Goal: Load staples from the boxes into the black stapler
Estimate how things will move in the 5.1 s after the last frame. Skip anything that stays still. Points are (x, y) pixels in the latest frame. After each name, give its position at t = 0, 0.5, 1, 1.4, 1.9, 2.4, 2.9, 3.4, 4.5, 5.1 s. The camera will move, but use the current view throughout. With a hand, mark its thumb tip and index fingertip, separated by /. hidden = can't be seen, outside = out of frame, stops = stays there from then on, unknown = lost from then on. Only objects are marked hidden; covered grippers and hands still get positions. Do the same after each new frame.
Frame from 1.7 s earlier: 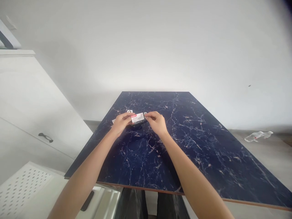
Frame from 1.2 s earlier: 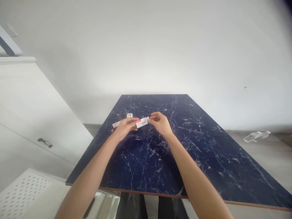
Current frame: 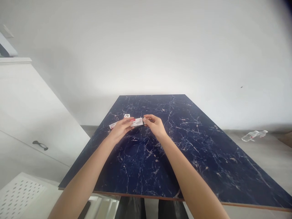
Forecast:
black stapler with orange tab: (131, 128) (131, 128) (131, 128) (131, 128) (131, 128) (131, 128) (124, 129) (129, 134) (127, 137) (137, 139)
red and white staple box: (137, 122) (138, 122) (139, 123) (140, 123) (136, 120) (119, 124) hidden hidden (130, 124) (135, 133)
red and white staple box: (113, 125) (113, 125) (113, 125) (113, 125) (113, 125) hidden hidden hidden (125, 135) (128, 147)
small white printed box: (127, 116) (127, 116) (127, 116) (127, 116) (127, 116) (127, 116) (127, 116) (127, 116) (129, 117) (133, 127)
left hand: (132, 122)/(133, 118) (134, 123)/(135, 120) (135, 123)/(136, 120) (136, 124)/(136, 121) (134, 123)/(134, 119) (117, 121)/(118, 122) (127, 130)/(130, 122) (129, 126)/(129, 122) (129, 127)/(131, 117) (132, 137)/(139, 130)
right hand: (143, 119)/(143, 118) (146, 117)/(146, 118) (147, 117)/(147, 118) (146, 118)/(145, 119) (140, 123)/(138, 118) (148, 124)/(148, 120) (140, 133)/(138, 121) (144, 126)/(143, 121) (134, 126)/(136, 122) (135, 134)/(142, 122)

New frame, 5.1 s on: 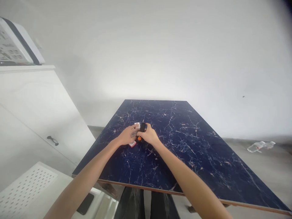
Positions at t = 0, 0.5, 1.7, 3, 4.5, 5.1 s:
black stapler with orange tab: (142, 131) (156, 138) (157, 134) hidden (158, 133) (158, 133)
red and white staple box: (138, 132) (143, 141) (143, 135) (150, 135) (149, 130) (148, 128)
red and white staple box: (132, 144) (137, 145) (145, 135) stops
small white printed box: (137, 127) (149, 129) (150, 125) stops
silver strip of staples: hidden hidden hidden hidden (159, 126) (172, 132)
left hand: (136, 136)/(142, 130) (147, 136)/(150, 135) (141, 140)/(142, 139) (146, 133)/(150, 130) (146, 129)/(146, 127) (144, 129)/(145, 126)
right hand: (139, 132)/(145, 123) (157, 128)/(165, 136) (167, 135)/(163, 130) (155, 132)/(155, 128) (163, 129)/(163, 130) (175, 125)/(175, 126)

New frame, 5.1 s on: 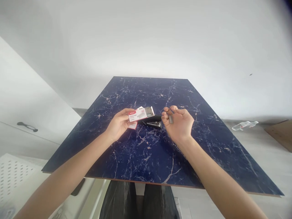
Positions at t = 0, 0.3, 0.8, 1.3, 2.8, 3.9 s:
red and white staple box: (138, 114) (142, 119) (143, 119) (143, 121) (146, 124) (146, 124)
left hand: (133, 116)/(134, 112) (135, 117)/(138, 113) (137, 121)/(139, 114) (136, 122)/(139, 116) (147, 132)/(146, 114) (148, 133)/(144, 115)
right hand: (175, 110)/(175, 111) (155, 114)/(155, 120) (157, 113)/(155, 121) (155, 115)/(149, 125) (152, 118)/(151, 118) (152, 117)/(151, 119)

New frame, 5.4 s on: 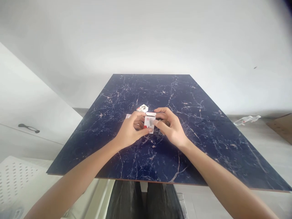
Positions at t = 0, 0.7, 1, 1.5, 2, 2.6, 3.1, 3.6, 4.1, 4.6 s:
red and white staple box: (149, 122) (151, 124) (150, 127) (146, 134) stops
silver strip of staples: hidden hidden hidden hidden (168, 114) hidden hidden hidden hidden (184, 110)
left hand: (153, 131)/(147, 116) (153, 133)/(150, 113) (154, 133)/(150, 119) (147, 125)/(149, 119) (140, 119)/(144, 116) (141, 121)/(143, 115) (142, 122)/(143, 114) (141, 121)/(142, 113) stops
right hand: (154, 119)/(155, 113) (155, 116)/(156, 118) (154, 120)/(154, 121) (170, 113)/(167, 109) (168, 116)/(167, 114) (168, 114)/(166, 111) (163, 123)/(165, 121) (166, 118)/(168, 121) (164, 121)/(163, 119) (181, 112)/(179, 109)

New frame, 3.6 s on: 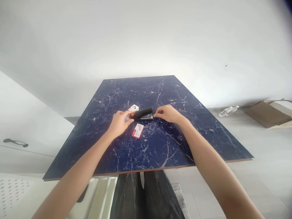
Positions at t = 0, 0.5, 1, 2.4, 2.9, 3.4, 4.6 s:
silver strip of staples: hidden hidden (169, 107) (163, 106) (161, 103) (156, 113) (155, 115)
right hand: (154, 116)/(157, 118) (153, 118)/(152, 116) (167, 109)/(165, 106) (162, 108)/(162, 104) (161, 104)/(158, 101) (157, 115)/(153, 114) (156, 116)/(155, 117)

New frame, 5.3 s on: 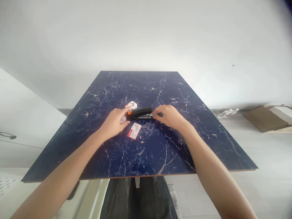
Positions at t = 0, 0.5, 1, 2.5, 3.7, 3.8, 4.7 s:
right hand: (155, 116)/(153, 115) (156, 115)/(155, 115) (155, 116)/(155, 115) (169, 108)/(167, 107) (155, 117)/(153, 116) (153, 118)/(153, 117) (149, 121)/(144, 104)

